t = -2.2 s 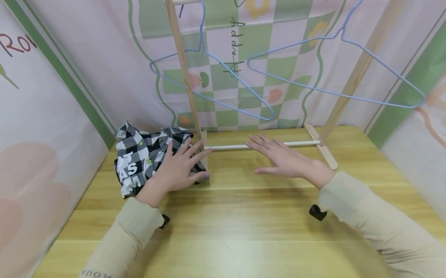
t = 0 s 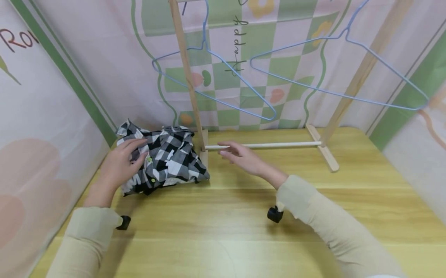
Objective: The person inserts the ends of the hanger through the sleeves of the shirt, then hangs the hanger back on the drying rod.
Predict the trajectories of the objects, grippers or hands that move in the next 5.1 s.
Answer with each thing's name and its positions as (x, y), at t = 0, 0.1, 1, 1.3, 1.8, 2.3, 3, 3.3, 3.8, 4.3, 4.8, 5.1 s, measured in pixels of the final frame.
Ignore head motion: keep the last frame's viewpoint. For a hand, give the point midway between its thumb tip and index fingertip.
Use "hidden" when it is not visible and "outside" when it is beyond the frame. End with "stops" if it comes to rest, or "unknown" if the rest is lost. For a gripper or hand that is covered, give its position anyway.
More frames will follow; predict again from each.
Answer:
black and white checkered shirt: (162, 158) (162, 158) (162, 158) (162, 158) (158, 158) (158, 158) (156, 157) (156, 158) (155, 158) (155, 157) (153, 153) (155, 151)
left hand: (156, 147) (154, 146) (132, 149) (132, 153) (131, 157) (134, 156) (134, 158) (133, 155) (137, 156) (141, 159) (139, 154) (142, 153)
right hand: (229, 148) (227, 150) (211, 159) (208, 159) (205, 156) (202, 157) (200, 157) (200, 158) (199, 158) (199, 158) (196, 151) (198, 150)

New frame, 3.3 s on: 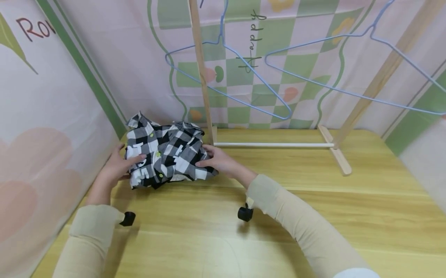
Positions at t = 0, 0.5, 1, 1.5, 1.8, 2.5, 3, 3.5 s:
black and white checkered shirt: (169, 153) (168, 153) (169, 152) (168, 147) (170, 146) (184, 152) (198, 160) (214, 168)
left hand: (144, 148) (148, 150) (151, 153) (150, 147) (152, 147) (161, 154) (174, 161) (188, 168)
right hand: (209, 154) (208, 155) (208, 155) (206, 147) (208, 146) (223, 152) (237, 159) (252, 169)

